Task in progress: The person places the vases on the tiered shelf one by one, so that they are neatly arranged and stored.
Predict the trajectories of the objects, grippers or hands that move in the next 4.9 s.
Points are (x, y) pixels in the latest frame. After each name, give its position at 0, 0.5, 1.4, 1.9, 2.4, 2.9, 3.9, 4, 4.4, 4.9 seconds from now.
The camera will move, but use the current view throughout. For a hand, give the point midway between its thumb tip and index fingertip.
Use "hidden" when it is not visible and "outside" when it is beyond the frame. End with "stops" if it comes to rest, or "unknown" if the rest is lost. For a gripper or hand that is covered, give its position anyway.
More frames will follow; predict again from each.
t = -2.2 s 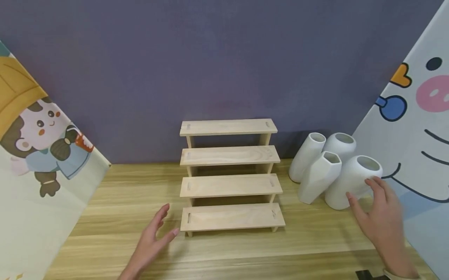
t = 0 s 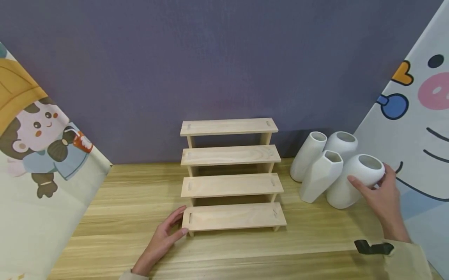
rounded smooth white vase: (355, 181) (355, 181) (355, 181) (355, 181) (355, 181) (355, 182) (356, 182) (356, 182) (361, 186) (367, 189)
right hand: (370, 170) (368, 170) (367, 170) (368, 166) (367, 166) (368, 166) (369, 165) (370, 165) (373, 168) (383, 170)

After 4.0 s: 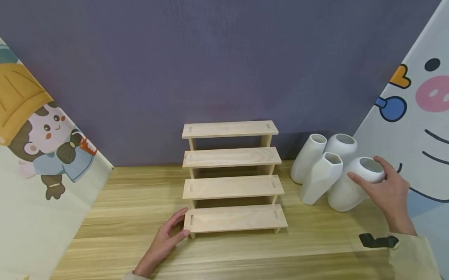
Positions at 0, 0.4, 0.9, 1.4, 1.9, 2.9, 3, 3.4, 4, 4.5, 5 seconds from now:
rounded smooth white vase: (356, 184) (361, 187) (367, 190) (374, 194) (373, 195) (368, 199) (367, 199) (359, 198) (338, 197) (324, 195) (307, 194)
right hand: (369, 167) (373, 169) (382, 172) (388, 174) (389, 176) (382, 176) (381, 177) (371, 177) (348, 179) (331, 178) (311, 176)

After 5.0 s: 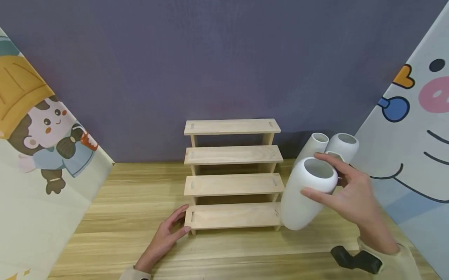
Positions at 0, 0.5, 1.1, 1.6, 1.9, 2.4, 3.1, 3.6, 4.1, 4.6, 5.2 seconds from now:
rounded smooth white vase: (309, 193) (294, 191) (276, 191) (262, 193) (253, 193) (240, 194) (224, 194) (214, 195) (206, 195) stops
right hand: (314, 175) (298, 174) (277, 174) (262, 176) (251, 177) (237, 179) (219, 181) (209, 182) (201, 183) (199, 183) (205, 181)

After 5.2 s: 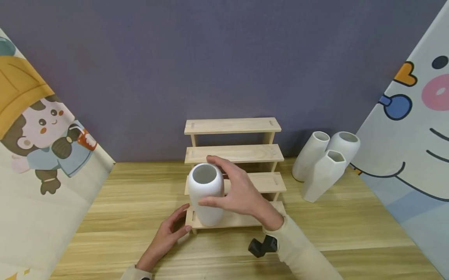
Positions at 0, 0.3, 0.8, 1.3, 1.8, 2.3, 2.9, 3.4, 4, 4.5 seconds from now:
right hand: (205, 181) (219, 177) (249, 171) (279, 164) (309, 156) (336, 150) (342, 150) (339, 153) (338, 157) (335, 159)

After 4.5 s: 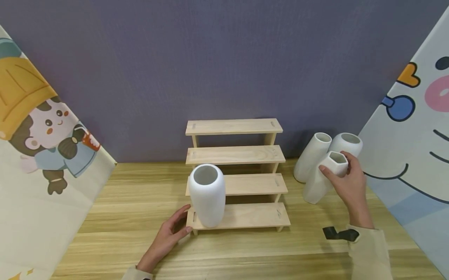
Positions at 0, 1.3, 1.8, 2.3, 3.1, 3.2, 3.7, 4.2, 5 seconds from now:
faceted white vase with pentagonal mouth: (326, 177) (324, 179) (325, 181) (326, 181) (324, 185) (322, 185) (315, 187) (305, 186) (278, 184)
right hand: (337, 160) (336, 164) (336, 165) (337, 167) (335, 170) (333, 170) (322, 172) (310, 170) (287, 163)

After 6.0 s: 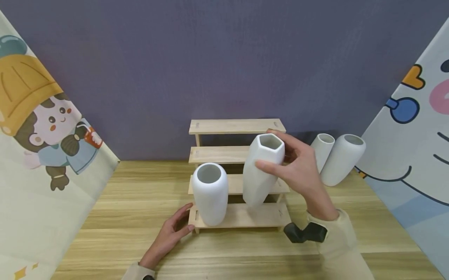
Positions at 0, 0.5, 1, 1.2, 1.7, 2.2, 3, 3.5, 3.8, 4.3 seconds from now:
faceted white vase with pentagonal mouth: (262, 170) (253, 163) (246, 158) (244, 157) (236, 156) (231, 156) stops
right hand: (267, 148) (256, 140) (248, 134) (245, 134) (236, 133) (229, 133) (226, 135) (226, 135) (228, 135) (243, 139)

